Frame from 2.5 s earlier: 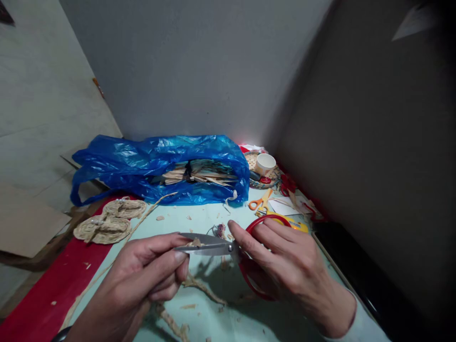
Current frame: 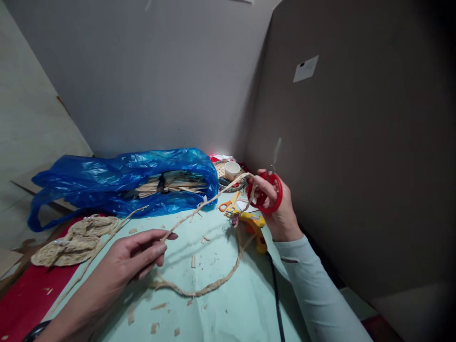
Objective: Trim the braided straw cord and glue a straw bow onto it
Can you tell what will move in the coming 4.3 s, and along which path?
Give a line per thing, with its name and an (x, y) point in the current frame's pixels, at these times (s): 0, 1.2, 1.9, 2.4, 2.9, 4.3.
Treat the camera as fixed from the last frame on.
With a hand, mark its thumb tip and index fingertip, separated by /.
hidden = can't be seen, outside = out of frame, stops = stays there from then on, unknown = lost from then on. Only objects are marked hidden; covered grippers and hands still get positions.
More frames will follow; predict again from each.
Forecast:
red-handled scissors: (268, 182) hidden (217, 264) (245, 203) (250, 202) (246, 208)
long thin braided straw cord: (199, 208) (166, 175) (182, 192) (197, 201) stops
short thick braided straw cord: (210, 287) (210, 287) (193, 262) (230, 198) (234, 197) (229, 202)
left hand: (171, 240)/(174, 236) (165, 153)/(162, 147) (167, 197)/(170, 190) (222, 258)/(229, 238) (130, 294)/(146, 294) (132, 282)/(145, 247)

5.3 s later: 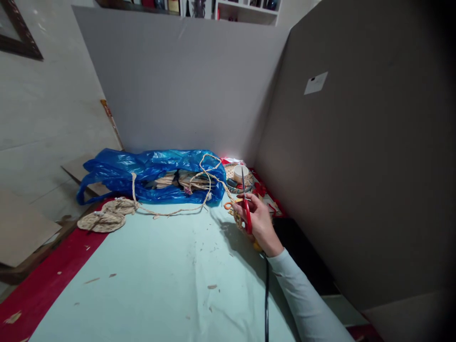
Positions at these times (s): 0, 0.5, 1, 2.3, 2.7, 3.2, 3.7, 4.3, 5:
red-handled scissors: (246, 206) (249, 204) (244, 202) (231, 205) (229, 203) (205, 228) (208, 230) (208, 245) (208, 245)
short thick braided straw cord: (232, 201) (234, 195) (228, 195) (218, 200) (197, 201) (177, 183) (178, 186) (192, 201) (201, 213)
right hand: (232, 203)/(237, 198) (240, 196)/(238, 193) (231, 200)/(234, 195) (216, 200)/(226, 194) (215, 202)/(222, 199) (194, 238)/(200, 229) (200, 238)/(203, 230) (200, 234)/(197, 230) (196, 226)/(200, 233)

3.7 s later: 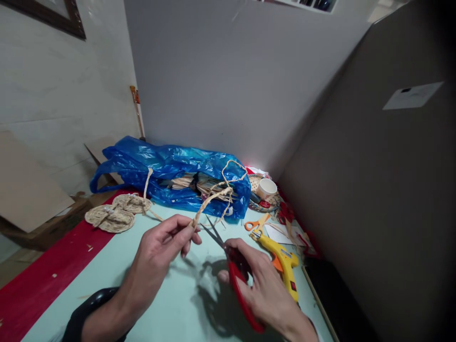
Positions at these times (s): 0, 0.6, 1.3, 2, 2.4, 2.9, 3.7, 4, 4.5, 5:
red-handled scissors: (232, 264) (229, 284) stops
short thick braided straw cord: (206, 202) (220, 225) (227, 243) (235, 238) (223, 239) (218, 239) (224, 247) (226, 241) stops
left hand: (197, 225)/(199, 232) (212, 249)/(216, 243) (216, 263)/(217, 254) (221, 282)/(236, 286) (225, 258)/(224, 263) (215, 257)/(219, 263) (220, 256)/(217, 250) (215, 257)/(215, 247) (215, 279)/(226, 289) (218, 266)/(223, 267)
right hand: (221, 274)/(224, 260) (222, 269)/(217, 260) (221, 261)/(225, 272) (225, 252)/(229, 262) (223, 262)/(220, 262) (224, 265)/(220, 274) (212, 265)/(211, 272) (216, 262)/(215, 278) (224, 253)/(214, 264) (226, 252)/(223, 276)

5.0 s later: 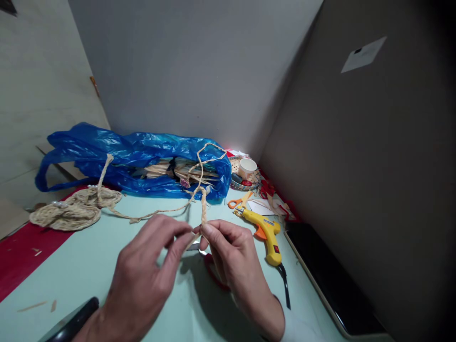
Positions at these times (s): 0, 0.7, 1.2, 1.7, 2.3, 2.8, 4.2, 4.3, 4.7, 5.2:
short thick braided straw cord: (204, 210) (197, 216) (189, 208) (195, 212) (222, 213) (206, 208) (198, 203) (196, 204) (189, 205) (186, 206)
left hand: (194, 237)/(200, 238) (196, 231)/(198, 246) (194, 229)/(188, 245) (197, 230)/(191, 246) (207, 241)/(204, 261) (193, 227)/(191, 223) (202, 228)/(199, 234) (204, 228)/(201, 236) (196, 231)/(197, 240) (197, 235)/(200, 242)
right hand: (202, 221)/(201, 247) (200, 240)/(180, 242) (201, 240)/(199, 250) (182, 263)/(178, 259) (209, 216)/(213, 227) (188, 236)/(191, 244) (198, 228)/(193, 245) (197, 232)/(190, 244) (203, 237)/(200, 244) (186, 271)/(181, 278)

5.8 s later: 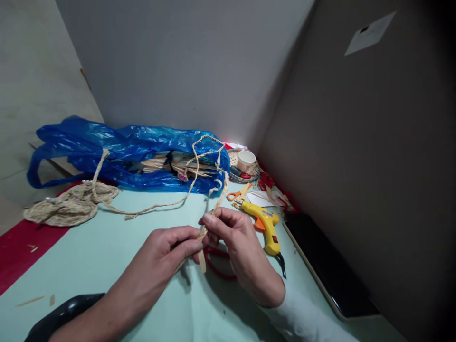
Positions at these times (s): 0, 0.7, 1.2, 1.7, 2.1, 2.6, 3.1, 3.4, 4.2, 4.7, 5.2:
short thick braided straw cord: (218, 202) (205, 205) (208, 204) (206, 201) (197, 200) (202, 200) (202, 198) (198, 196) (204, 198) (211, 200) (206, 198)
left hand: (206, 236)/(202, 260) (194, 222)/(188, 228) (189, 223)/(189, 231) (191, 254)/(204, 239) (193, 222)/(195, 223) (192, 223)/(194, 226) (195, 223)/(191, 232) (194, 223)/(193, 225) (191, 227)/(193, 228) (191, 246)/(205, 230) (194, 225)/(196, 225)
right hand: (201, 213)/(206, 230) (188, 227)/(187, 248) (195, 218)/(198, 233) (196, 218)/(199, 231) (193, 218)/(195, 238) (201, 232)/(193, 237) (190, 247)/(183, 249) (197, 222)/(193, 218) (198, 225)/(197, 236) (201, 216)/(203, 229) (202, 214)/(203, 226)

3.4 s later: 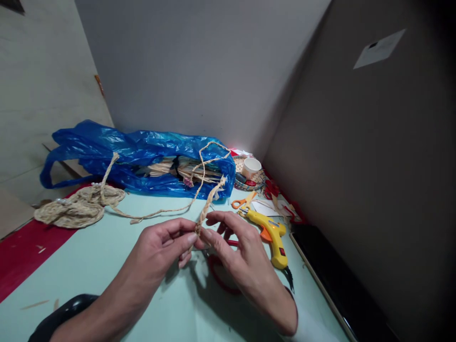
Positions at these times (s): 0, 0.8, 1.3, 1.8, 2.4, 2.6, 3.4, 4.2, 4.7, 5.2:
short thick braided straw cord: (207, 204) (213, 206) (220, 210) (216, 208) (208, 213) (205, 213) (200, 210) (207, 211) (216, 201) (210, 214)
left hand: (203, 232)/(201, 233) (200, 237)/(202, 238) (199, 257)/(214, 241) (203, 234)/(204, 235) (204, 233)/(197, 248) (204, 234)/(197, 247) (204, 229)/(191, 245) (199, 229)/(198, 220) (196, 243)/(207, 220) (213, 234)/(218, 238)
right hand: (206, 231)/(201, 227) (207, 235)/(205, 246) (210, 225)/(211, 239) (212, 223)/(212, 236) (203, 241)/(209, 232) (198, 245)/(210, 236) (198, 262)/(192, 271) (195, 238)/(202, 233) (215, 223)/(214, 227) (215, 245)/(210, 255)

